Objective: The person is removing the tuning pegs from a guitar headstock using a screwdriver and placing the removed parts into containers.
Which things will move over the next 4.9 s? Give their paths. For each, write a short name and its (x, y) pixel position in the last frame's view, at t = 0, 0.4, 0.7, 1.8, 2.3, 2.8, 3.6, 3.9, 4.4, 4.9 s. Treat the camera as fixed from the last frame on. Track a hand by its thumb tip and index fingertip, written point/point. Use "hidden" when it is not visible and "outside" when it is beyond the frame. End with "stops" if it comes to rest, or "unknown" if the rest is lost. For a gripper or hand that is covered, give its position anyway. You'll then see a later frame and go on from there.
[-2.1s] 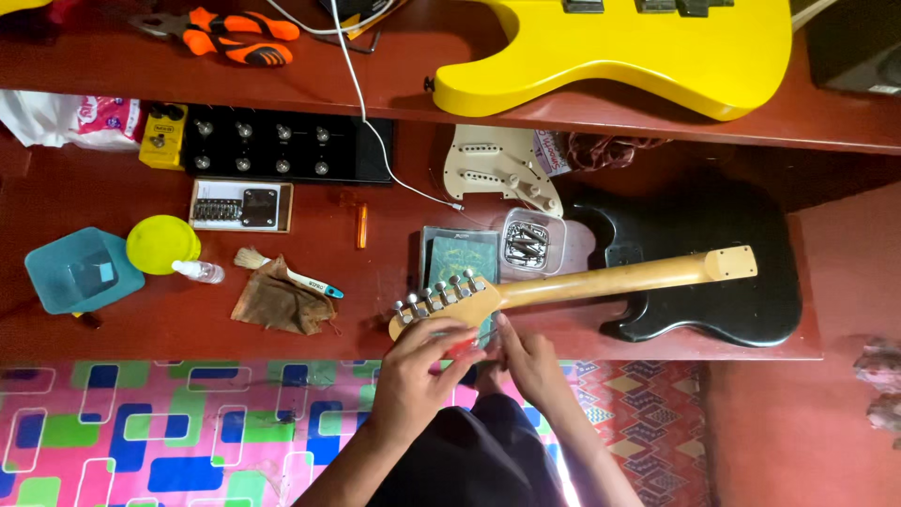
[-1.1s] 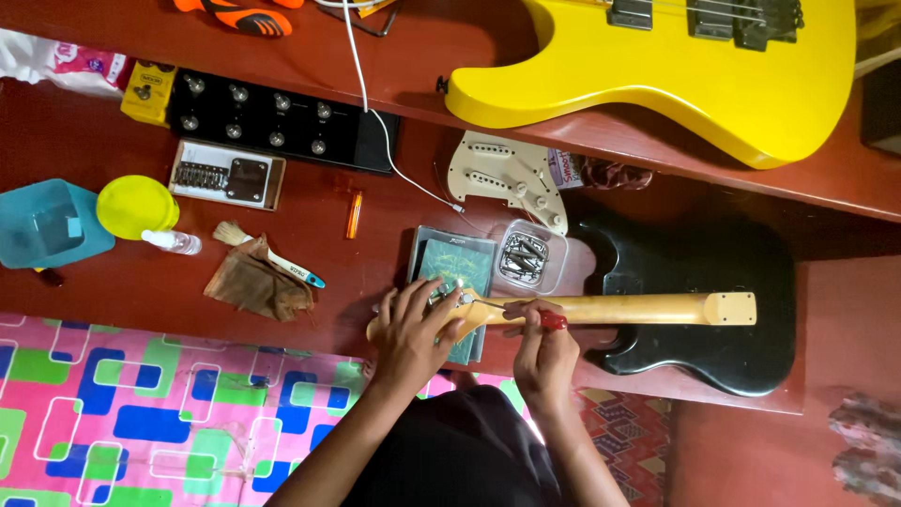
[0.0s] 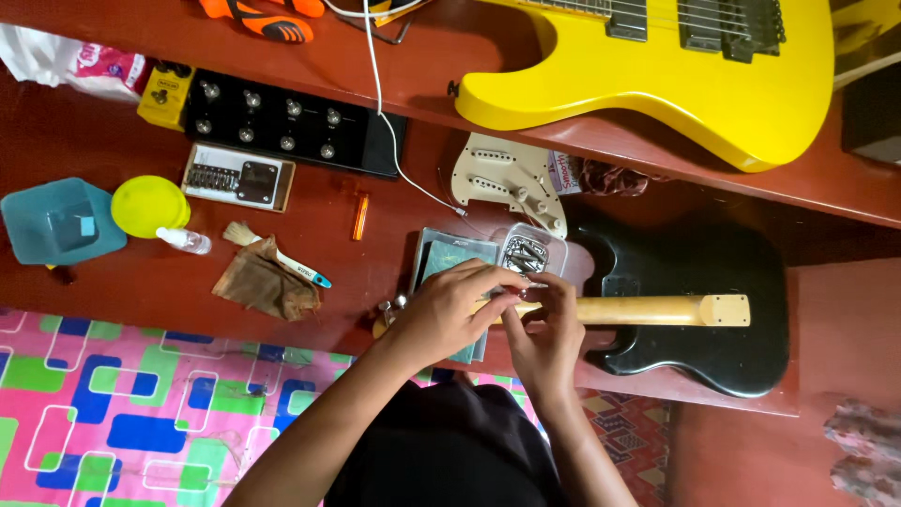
red-handled screwdriver: (521, 293) (509, 297) (505, 296) (516, 306) (511, 287) (517, 291) (514, 288) (520, 288) (512, 281) (592, 289)
left hand: (513, 300)/(529, 283) (519, 310)/(519, 289) (513, 305)/(506, 287) (530, 317)/(520, 299) (542, 294)/(532, 275) (536, 299)/(537, 286) (475, 305)/(472, 303) (479, 302)/(478, 299) (479, 303)/(474, 300) (472, 299)/(472, 299)
right hand: (509, 299)/(534, 269) (492, 297)/(507, 292) (487, 305)/(503, 289) (490, 307)/(508, 295) (497, 296)/(506, 266) (514, 301)/(521, 277) (503, 294)/(528, 264) (518, 292)/(518, 265) (508, 284)/(504, 269) (601, 286)/(592, 276)

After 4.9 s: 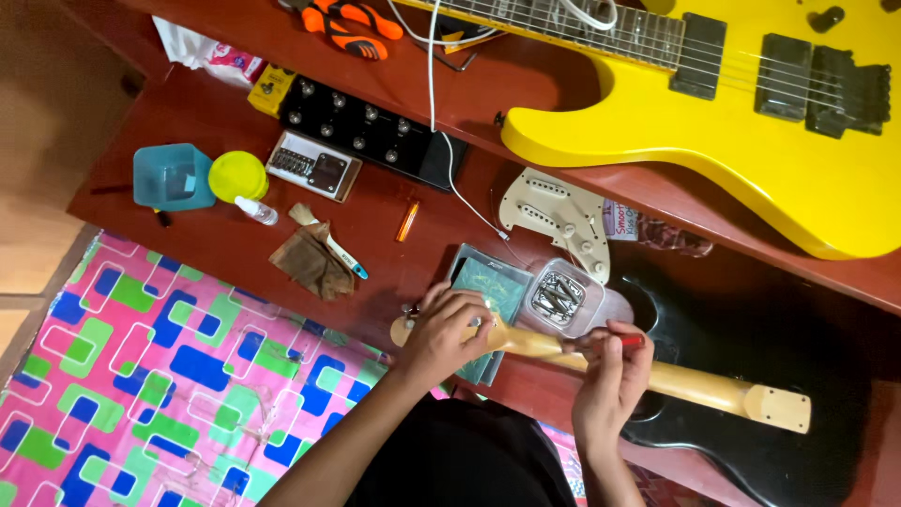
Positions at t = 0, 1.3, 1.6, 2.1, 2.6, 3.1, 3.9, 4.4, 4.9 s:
red-handled screwdriver: (608, 342) hidden hidden (370, 421) (388, 389) (383, 395) (453, 375) (508, 359) (516, 353)
blue plastic container: (173, 177) (161, 213) (307, 312) (354, 320) (373, 293) (375, 291) (348, 278) stops
brown rag: (313, 262) (313, 262) (313, 262) (309, 236) (290, 206) (297, 214) (304, 222) stops
small white and teal paintbrush: (329, 242) (329, 242) (329, 242) (325, 230) (308, 199) stops
left hand: (487, 323)/(486, 322) (47, 274)/(48, 268) (244, 277)/(249, 279) (337, 263)/(352, 260) (330, 221)/(332, 219) (334, 241)/(351, 241) (325, 271)/(335, 267) (426, 336)/(433, 326) (476, 332)/(479, 332)
right hand: (617, 342)/(612, 329) (185, 282)/(175, 250) (291, 368)/(291, 356) (341, 362)/(335, 369) (352, 337)/(357, 325) (349, 332)/(354, 324) (341, 398)/(364, 359) (510, 347)/(496, 358) (514, 332)/(502, 351)

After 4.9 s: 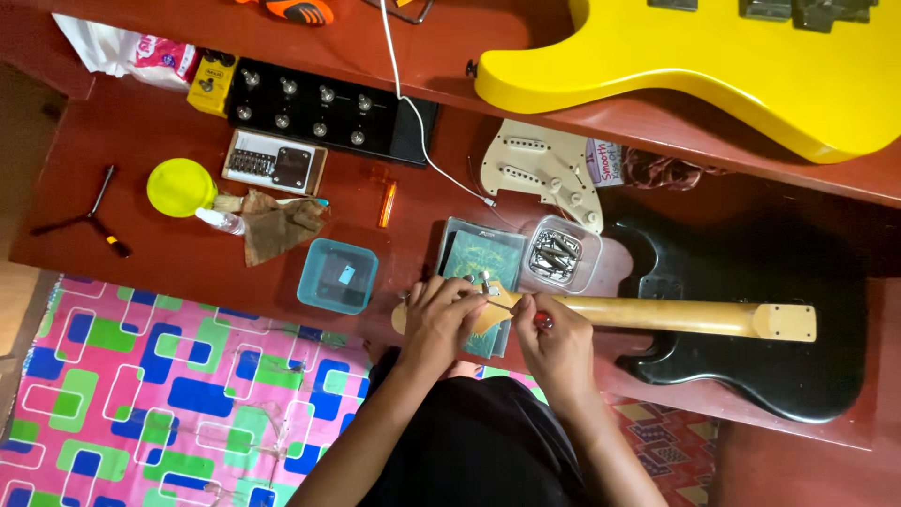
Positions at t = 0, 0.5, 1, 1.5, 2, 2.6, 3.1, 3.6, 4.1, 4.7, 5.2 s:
red-handled screwdriver: (532, 318) (532, 296) (522, 270) (519, 273) (516, 281) (518, 278) (508, 287) (497, 298) (495, 295) (497, 288) (505, 292)
left hand: (485, 305)/(487, 304) (482, 302)/(483, 296) (477, 300)/(481, 294) (478, 302)/(479, 295) (476, 303)/(478, 297) (477, 302)/(477, 298) (513, 313)/(526, 308) (500, 311)/(499, 296) (513, 308)/(501, 295) (512, 301)/(497, 282) (523, 307)/(520, 283)
right hand: (526, 297)/(517, 319) (526, 275)/(524, 305) (518, 254)/(527, 287) (512, 258)/(525, 292) (507, 264)/(520, 296) (511, 264)/(523, 293) (496, 303)/(491, 298) (495, 310)/(493, 290) (492, 304)/(494, 291) (488, 306)/(503, 284) (499, 304)/(508, 284)

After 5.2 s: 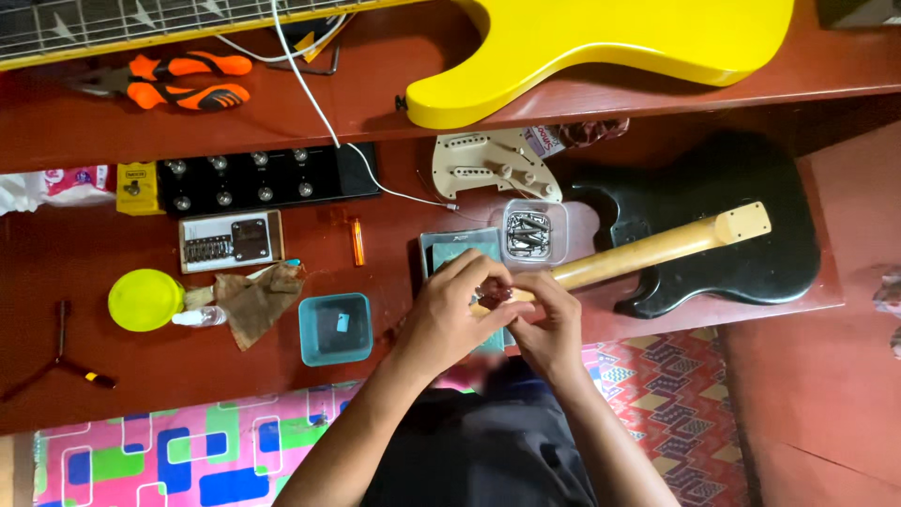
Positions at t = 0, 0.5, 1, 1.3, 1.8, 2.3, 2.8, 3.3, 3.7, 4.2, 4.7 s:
red-handled screwdriver: (500, 294) (504, 281) (508, 302) (518, 281) (529, 286) (543, 284) (529, 293) (516, 308) (512, 308) (506, 310) (505, 302)
left hand: (523, 304)/(513, 284) (508, 289)/(513, 281) (483, 297)/(497, 279) (478, 308)/(480, 299) (482, 305)/(476, 301) (343, 327)/(342, 327) (328, 321)/(329, 316) (453, 319)/(460, 315) (459, 314)/(460, 315) stops
right hand: (497, 304)/(499, 284) (493, 295)/(499, 270) (490, 304)/(486, 284) (502, 289)/(506, 270) (511, 295)/(518, 285) (540, 271)/(529, 282) (519, 292)/(519, 295) (505, 310)/(509, 311) (501, 308)/(504, 308) (492, 311)/(495, 309) (490, 303)/(494, 303)

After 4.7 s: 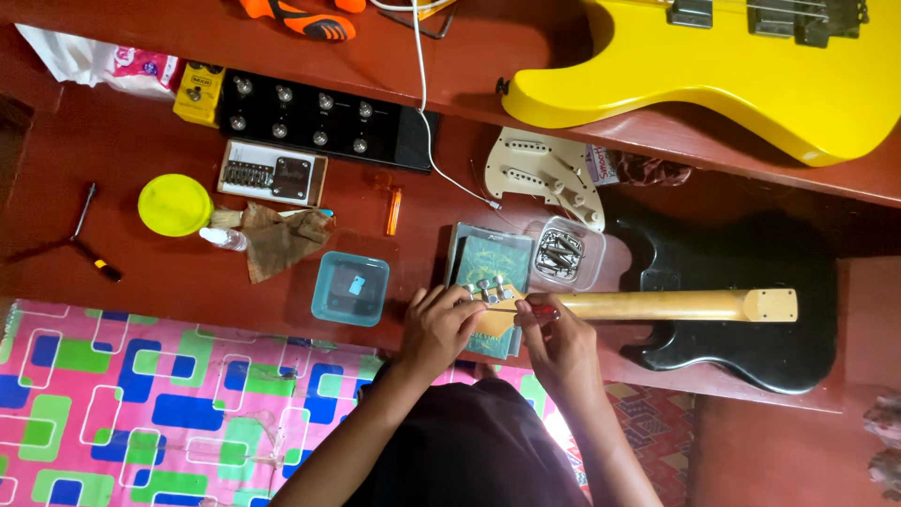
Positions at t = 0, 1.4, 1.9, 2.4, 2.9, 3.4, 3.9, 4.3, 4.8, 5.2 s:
red-handled screwdriver: (535, 311) (517, 299) (508, 302) (511, 310) (519, 297) (501, 292) (516, 300) (515, 301) (529, 295) (557, 299)
left hand: (481, 309)/(480, 312) (488, 292)/(508, 280) (511, 316)/(517, 301) (528, 322)/(515, 303) (545, 313)/(545, 292) (531, 293)/(522, 284) (538, 308)/(526, 287) (531, 318)/(523, 295) (484, 304)/(483, 300) (485, 303)/(484, 301)
right hand: (521, 308)/(523, 309) (504, 296)/(509, 300) (505, 311)/(520, 287) (495, 316)/(506, 305) (517, 307)/(514, 261) (503, 309)/(504, 284) (508, 307)/(510, 291) (513, 310)/(519, 287) (519, 294)/(525, 272) (555, 296)/(550, 284)

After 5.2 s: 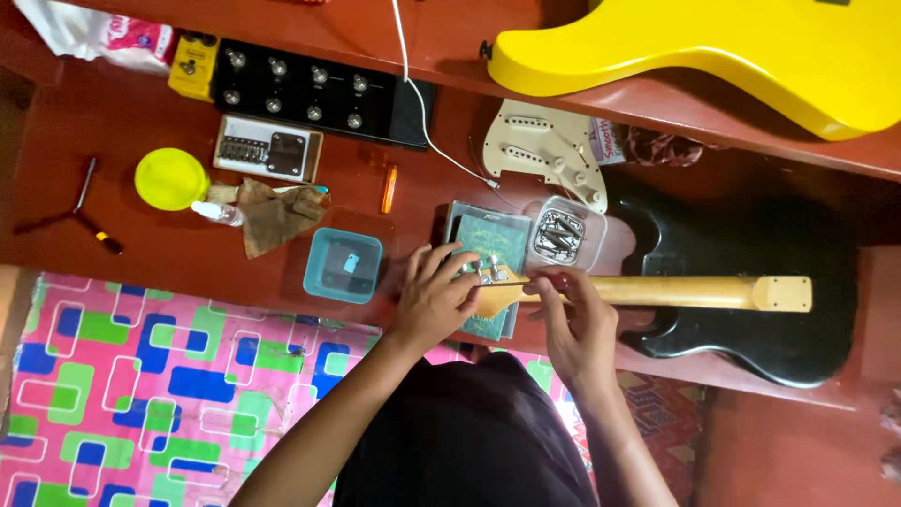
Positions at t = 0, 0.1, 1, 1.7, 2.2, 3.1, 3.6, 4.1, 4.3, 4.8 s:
red-handled screwdriver: (543, 283) (557, 285) (520, 312) (510, 307) (487, 293) (477, 295) (472, 287) (490, 288) (483, 288) (471, 295)
left hand: (477, 286)/(475, 284) (479, 287)/(478, 285) (347, 276)/(345, 273) (405, 288)/(402, 287) (479, 295)/(487, 286) (483, 304)/(475, 284) (480, 298)/(486, 281) (445, 299)/(454, 275) (451, 301)/(447, 291) (455, 299)/(454, 293)
right hand: (541, 279)/(537, 268) (564, 280)/(555, 269) (516, 305)/(519, 304) (507, 297)/(510, 298) (470, 295)/(496, 266) (460, 308)/(470, 290) (478, 297)/(485, 258) (489, 294)/(481, 272) (483, 286)/(487, 285) (460, 301)/(458, 279)

